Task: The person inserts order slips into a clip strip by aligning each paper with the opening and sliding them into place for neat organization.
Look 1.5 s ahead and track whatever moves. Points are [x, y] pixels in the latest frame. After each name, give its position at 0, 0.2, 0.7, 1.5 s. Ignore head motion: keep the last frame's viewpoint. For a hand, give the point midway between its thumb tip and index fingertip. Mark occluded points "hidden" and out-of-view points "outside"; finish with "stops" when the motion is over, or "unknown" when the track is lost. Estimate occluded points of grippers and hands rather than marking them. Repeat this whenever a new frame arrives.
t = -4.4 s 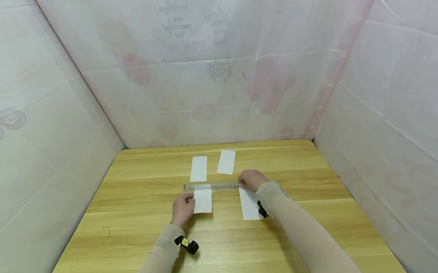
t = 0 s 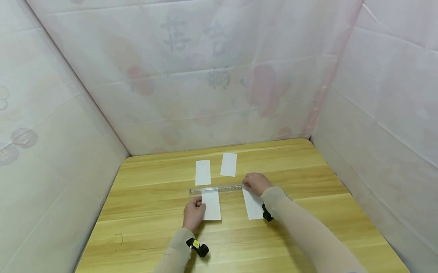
right hand: [251, 188] [253, 185] [261, 185] [262, 186]

